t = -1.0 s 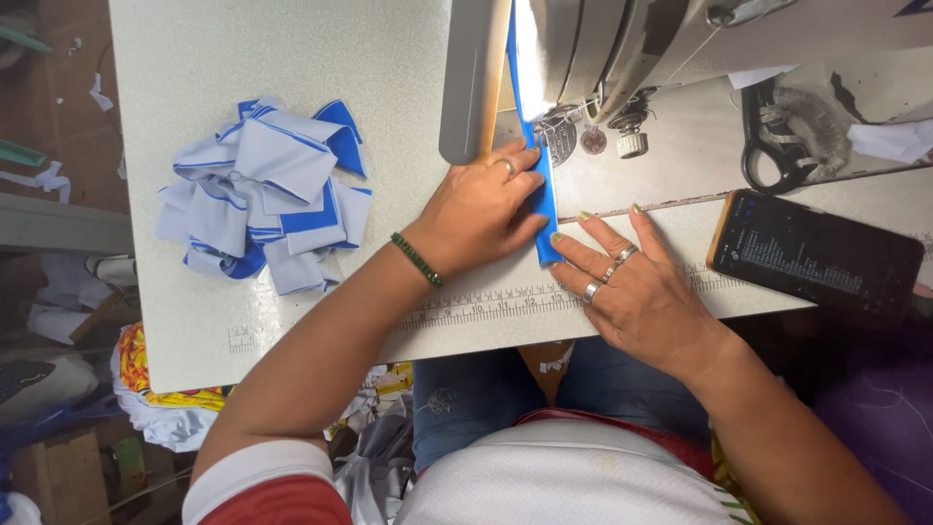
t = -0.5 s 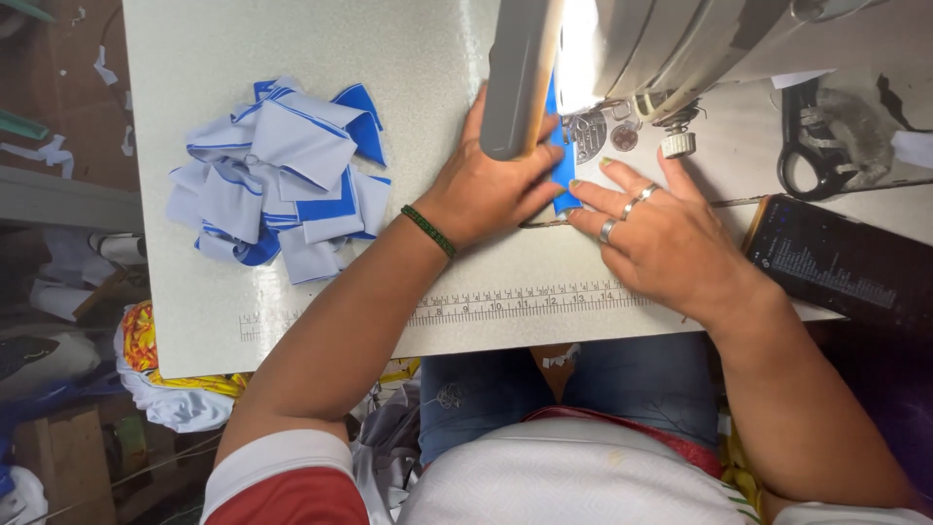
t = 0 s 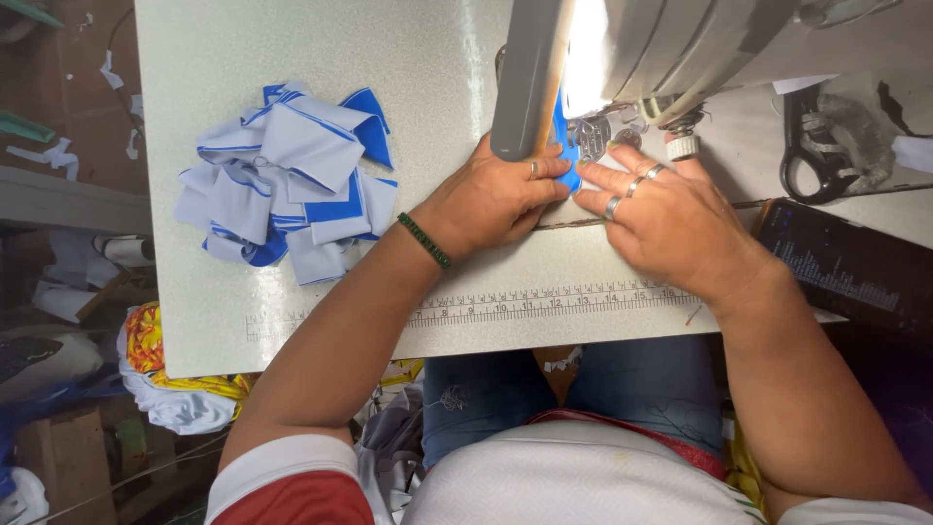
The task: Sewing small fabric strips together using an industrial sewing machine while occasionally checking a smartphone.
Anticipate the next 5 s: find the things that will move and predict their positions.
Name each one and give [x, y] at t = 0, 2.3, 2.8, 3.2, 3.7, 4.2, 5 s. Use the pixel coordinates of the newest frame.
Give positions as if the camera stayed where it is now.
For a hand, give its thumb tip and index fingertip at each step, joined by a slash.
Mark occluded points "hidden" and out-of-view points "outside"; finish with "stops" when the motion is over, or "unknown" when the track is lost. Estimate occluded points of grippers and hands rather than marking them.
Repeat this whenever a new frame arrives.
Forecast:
blue and white fabric strip: [561, 124] hidden [553, 54] stops
blue and white fabric strip: [312, 141] hidden [618, 426] [595, 413] [593, 383] [619, 341] [605, 313]
right hand: [616, 217]/[578, 198] [539, 335]/[540, 305] [608, 422]/[598, 347] [613, 383]/[592, 383] [616, 384]/[603, 382] [607, 371]/[621, 378] [600, 382]/[596, 381]

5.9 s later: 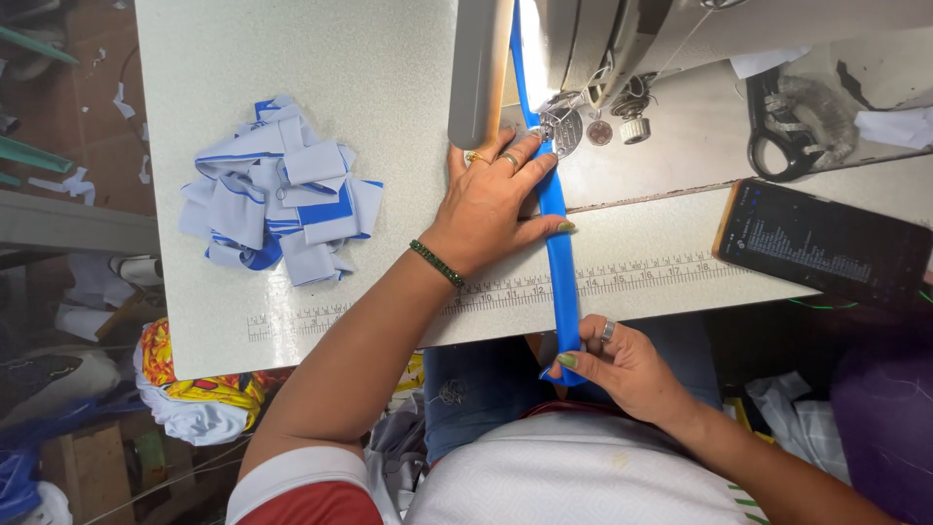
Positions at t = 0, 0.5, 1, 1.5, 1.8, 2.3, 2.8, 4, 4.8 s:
blue and white fabric strip: [561, 262] [555, 262] [553, 259] [553, 262] [552, 260] [555, 257] [554, 255] [547, 245] [549, 246]
black smartphone in orange case: [824, 242] [824, 242] [824, 242] [824, 242] [824, 242] [824, 242] [824, 242] [811, 250] outside
left hand: [569, 225]/[553, 159] [570, 226]/[554, 170] [568, 241]/[551, 160] [568, 242]/[550, 160] [568, 241]/[550, 159] [568, 243]/[551, 160] [570, 249]/[550, 161] stops
right hand: [562, 356]/[562, 360] [557, 365]/[556, 368] [554, 368]/[548, 369] [552, 370]/[552, 372] [552, 370]/[548, 373] [557, 372]/[554, 374] [554, 370]/[549, 371] [766, 306]/[813, 224] [921, 282]/outside

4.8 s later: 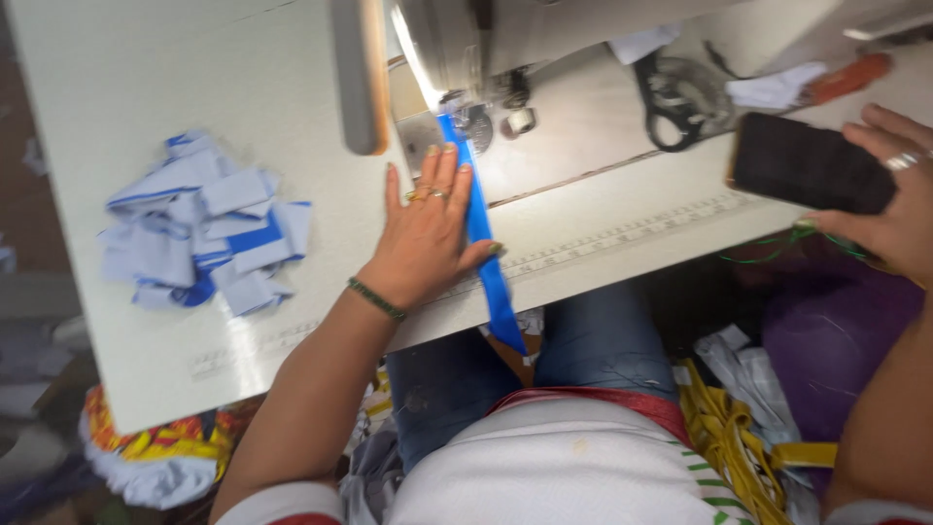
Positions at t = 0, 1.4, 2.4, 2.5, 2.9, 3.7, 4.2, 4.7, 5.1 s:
blue and white fabric strip: [483, 236] [479, 240] [471, 216] [468, 209] [450, 168] [440, 145] [431, 131] [423, 119] [360, 52]
black smartphone in orange case: [816, 165] [777, 162] stops
left hand: [499, 243]/[469, 164] [506, 241]/[472, 165] [503, 242]/[469, 165] [501, 242]/[468, 166] [480, 220]/[467, 165] [476, 222]/[473, 175] [470, 194]/[472, 175] [445, 190]/[458, 177] [426, 167]/[440, 127]
right hand: [808, 222]/[837, 141] [498, 347]/[502, 351] [502, 317]/[501, 287] [497, 307]/[495, 287] [489, 233]/[481, 231] [514, 231]/[490, 225] [499, 219]/[475, 211] [501, 178]/[471, 174] [557, 127]/[560, 102]

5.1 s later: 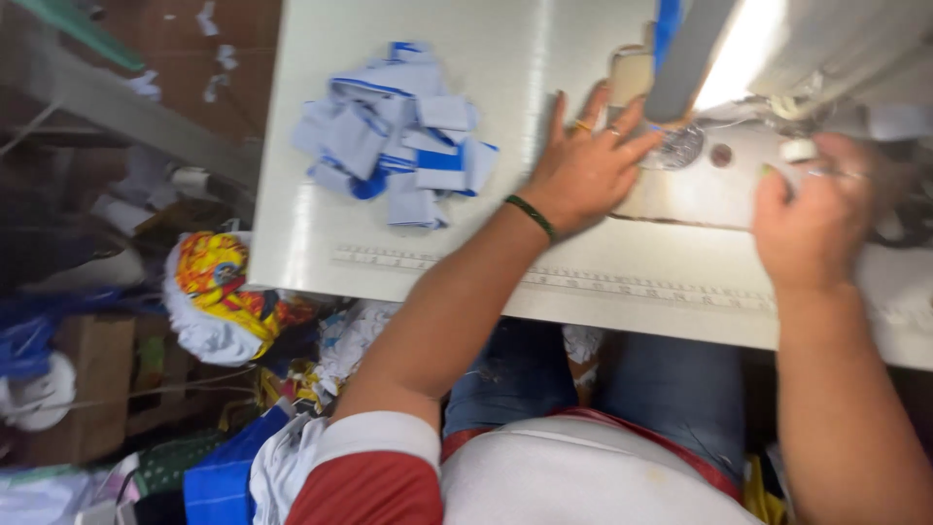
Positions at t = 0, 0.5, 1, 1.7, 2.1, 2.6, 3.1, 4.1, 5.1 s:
blue and white fabric strip: [666, 32] [672, 71] stops
blue and white fabric strip: [373, 80] [410, 66] [532, 39] [600, 242] [601, 275] [608, 280] [647, 322] [663, 298] [660, 282]
left hand: [639, 163]/[664, 131] [407, 35]/[411, 48] outside/[562, 13] [568, 201]/[575, 177] [578, 213]/[578, 229] [616, 214]/[611, 215] [668, 270]/[675, 262] [692, 215]/[702, 204] [683, 238]/[689, 189]
right hand: [782, 176]/[798, 153] [775, 169]/[806, 156] [781, 176]/[793, 159] [775, 175]/[789, 167] [772, 175]/[789, 167] [774, 177]/[787, 168] [687, 310]/[650, 288] [640, 359]/[651, 366] [647, 367]/[643, 367]

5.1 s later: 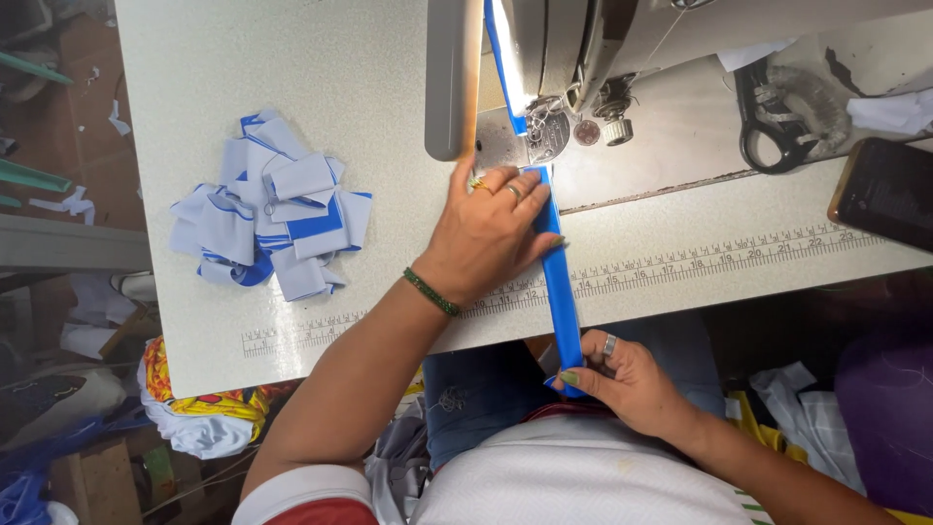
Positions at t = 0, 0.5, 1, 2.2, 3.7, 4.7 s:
blue and white fabric strip: [558, 281] [550, 267] stops
left hand: [559, 236]/[546, 188] [550, 214]/[539, 157] [554, 229]/[538, 158] [559, 239]/[536, 154] [562, 245]/[536, 156] [563, 247]/[537, 158]
right hand: [565, 374]/[564, 374] [558, 375]/[558, 376] [550, 377]/[550, 375] [544, 380]/[538, 384] [546, 375]/[544, 376] [546, 373]/[546, 376]

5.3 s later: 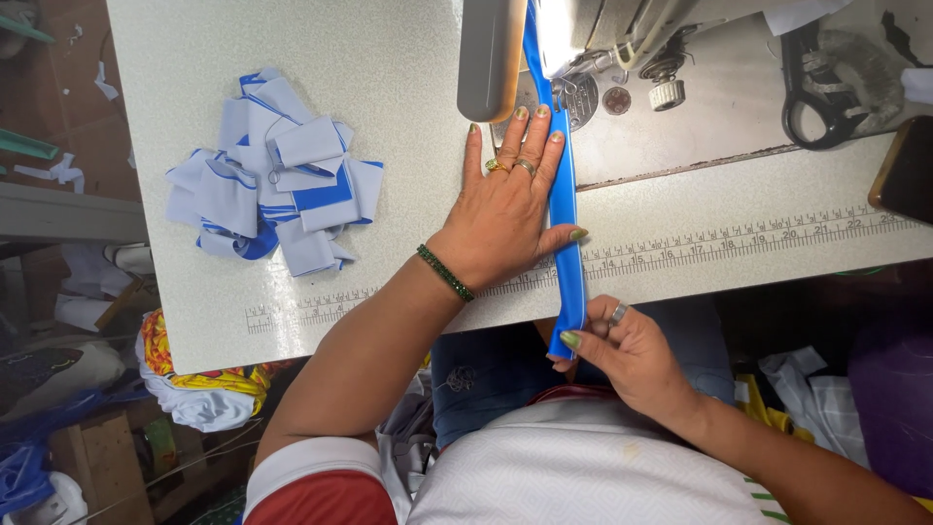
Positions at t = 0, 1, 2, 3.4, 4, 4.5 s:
blue and white fabric strip: [567, 233] [556, 181] [551, 133] [548, 129] stops
black smartphone in orange case: [907, 172] [907, 172] outside [917, 178] stops
left hand: [584, 232]/[559, 131] [575, 215]/[555, 131] [577, 222]/[567, 169] [560, 220]/[560, 180] [564, 229]/[556, 182] [563, 239]/[550, 202]
right hand: [570, 338]/[567, 331] [587, 283]/[561, 269] outside [601, 252]/[568, 235] [588, 233]/[557, 218] [583, 257]/[560, 242]

